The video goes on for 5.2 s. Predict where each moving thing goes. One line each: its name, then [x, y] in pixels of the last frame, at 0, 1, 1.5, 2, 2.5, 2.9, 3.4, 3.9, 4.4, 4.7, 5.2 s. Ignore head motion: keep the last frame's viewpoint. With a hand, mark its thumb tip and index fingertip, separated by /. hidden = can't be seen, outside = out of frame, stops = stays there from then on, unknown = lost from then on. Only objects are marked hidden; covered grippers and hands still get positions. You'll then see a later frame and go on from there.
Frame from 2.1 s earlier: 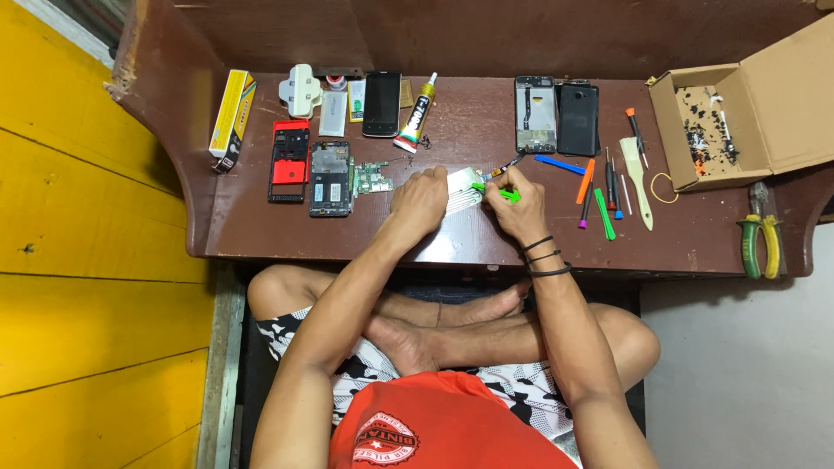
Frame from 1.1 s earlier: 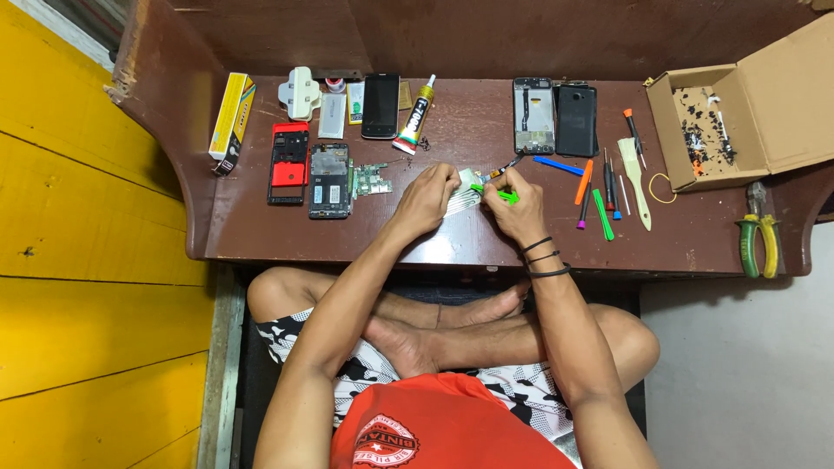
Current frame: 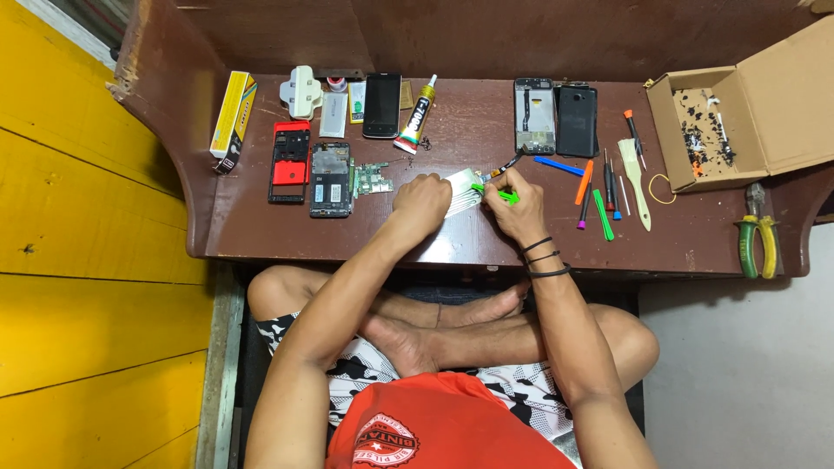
green plastic pry tool: [495, 191] [496, 192] [493, 191] [473, 199] stops
left hand: [439, 194]/[437, 198] [444, 185]/[446, 185] [437, 180]/[443, 180] [437, 178]/[441, 179] [430, 174]/[434, 173] [439, 196]/[434, 194] [450, 212]/[441, 218] [447, 190]/[445, 194] [437, 189]/[435, 192] [433, 194]/[431, 195] [432, 207]/[425, 197]
right hand: [488, 187]/[494, 195] [488, 187]/[494, 195] [484, 187]/[489, 192] [466, 195]/[471, 201] stops

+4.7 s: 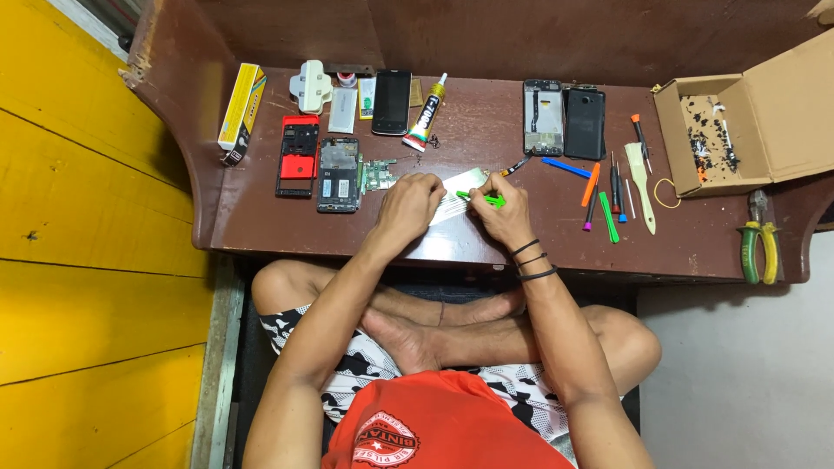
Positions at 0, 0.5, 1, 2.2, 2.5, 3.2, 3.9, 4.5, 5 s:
left hand: [440, 192]/[438, 193] [438, 205]/[431, 195] [429, 218]/[417, 220] [427, 202]/[441, 179] [428, 201]/[441, 173] [427, 204]/[423, 192] [441, 214]/[433, 210] [424, 206]/[427, 180] [408, 192]/[411, 185]

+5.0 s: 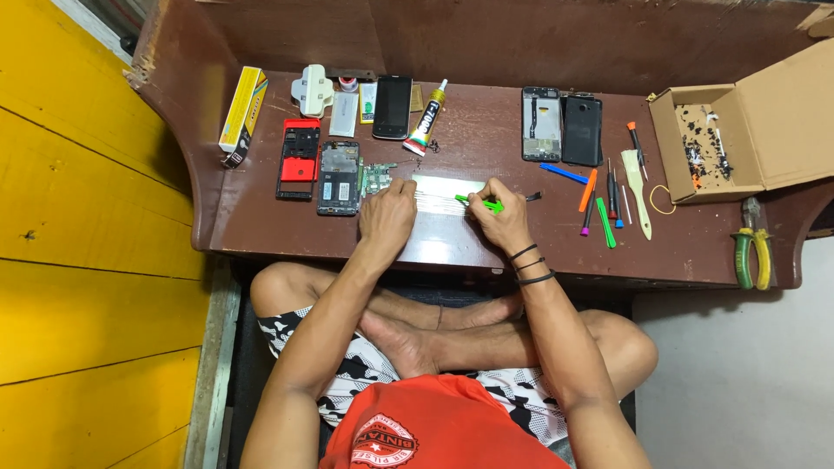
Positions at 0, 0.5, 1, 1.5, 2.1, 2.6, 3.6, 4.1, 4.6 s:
green plastic pry tool: [480, 202] [479, 202] [476, 200] [452, 201] stops
left hand: [407, 195]/[410, 188] [416, 198]/[403, 208] [421, 213]/[410, 205] [427, 217]/[415, 213] [406, 198]/[415, 190] [413, 195]/[410, 199] [436, 147]/[431, 115] [449, 138]/[444, 107] [438, 134]/[438, 100]
right hand: [472, 198]/[478, 204] [471, 199]/[478, 205] [466, 196]/[472, 203] [445, 197]/[451, 205] stops

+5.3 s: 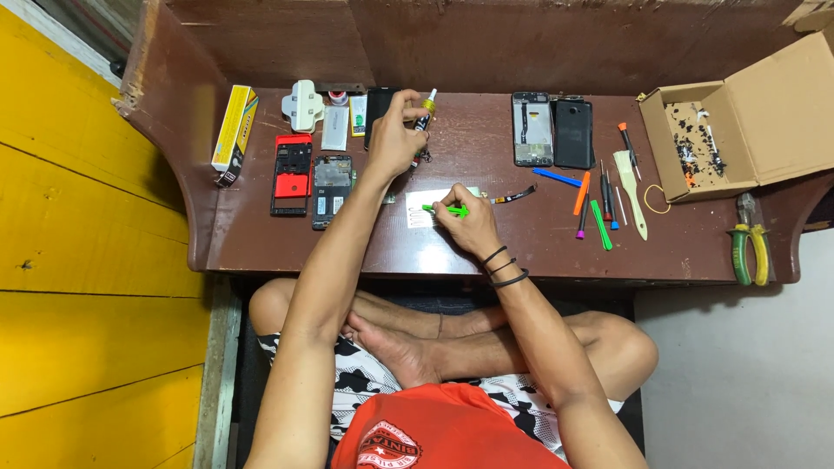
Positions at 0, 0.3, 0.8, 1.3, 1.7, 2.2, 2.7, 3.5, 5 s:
green plastic pry tool: [446, 210] [445, 210] [445, 210] [445, 209] [445, 209] [446, 210] [517, 188] [521, 188] [506, 210]
silver phone display panel with flex cable: [442, 207] [442, 207] [442, 207] [442, 207] [442, 207] [442, 207] [451, 210] [465, 201] [482, 179]
left hand: [423, 139]/[418, 98] [427, 143]/[426, 101] [416, 145]/[427, 121] [424, 142]/[431, 120] [426, 145]/[434, 125] [415, 152]/[412, 143] [424, 225]/[422, 210] [462, 237]/[441, 217] [466, 213]/[470, 196]
right hand: [437, 207]/[444, 210] [436, 207]/[444, 210] [437, 207]/[444, 209] [435, 207]/[444, 209] [435, 207]/[443, 209] [439, 206]/[445, 210] [505, 186]/[512, 179] [508, 194]/[517, 181] [498, 207]/[501, 206]

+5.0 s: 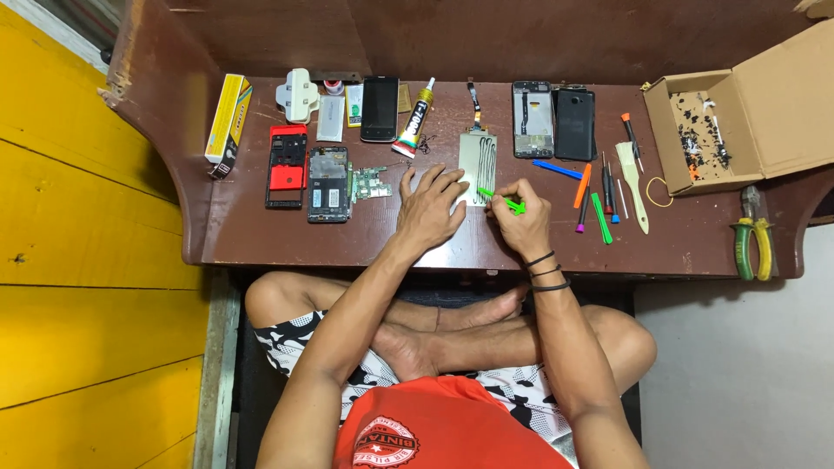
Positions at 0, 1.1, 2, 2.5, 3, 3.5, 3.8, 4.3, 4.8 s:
left hand: [461, 204]/[466, 187] [465, 203]/[466, 188] [466, 205]/[469, 196] stops
right hand: [494, 198]/[497, 197] [489, 210]/[494, 214] [493, 205]/[496, 209] stops

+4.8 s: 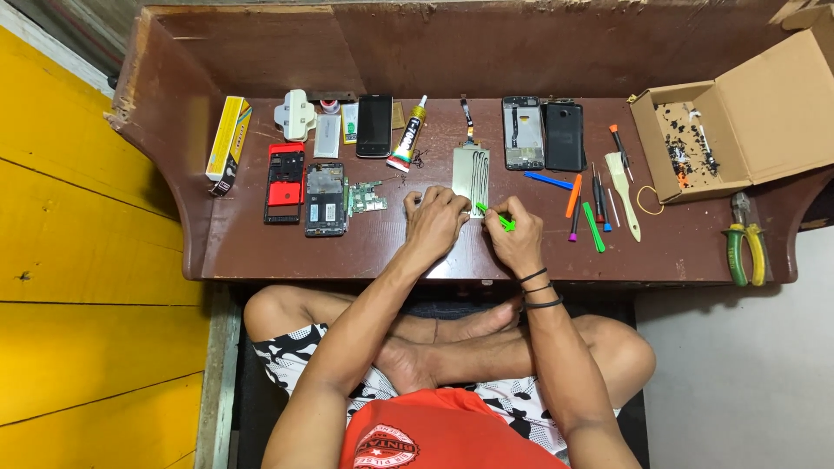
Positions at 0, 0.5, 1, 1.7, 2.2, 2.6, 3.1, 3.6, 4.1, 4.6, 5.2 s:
green plastic pry tool: [495, 216] [496, 216] [495, 217] [496, 215] [496, 216] [509, 207] [494, 211] [523, 198] [512, 199] [499, 185] [488, 166]
silver phone display panel with flex cable: [470, 182] [471, 183] [470, 183] [471, 182] [471, 183] [471, 185] [468, 187] [467, 176] [458, 187] [449, 209] [456, 218]
left hand: [465, 218]/[464, 212] [465, 218]/[464, 209] [466, 217]/[462, 215] [466, 216]/[463, 216] [465, 218]/[462, 215] [472, 185]/[465, 158] [473, 178]/[462, 139] [470, 150]/[466, 124] [431, 188]/[419, 179] [433, 284]/[433, 249] [455, 251]/[459, 219]
right hand: [488, 214]/[491, 215] [488, 214]/[492, 215] [489, 213]/[491, 216] [489, 213]/[493, 214] [489, 213]/[491, 213] [504, 204]/[502, 199] [488, 211]/[486, 206] [521, 191]/[513, 191] [494, 199]/[502, 186] [485, 189]/[487, 178] [477, 182]/[474, 162]

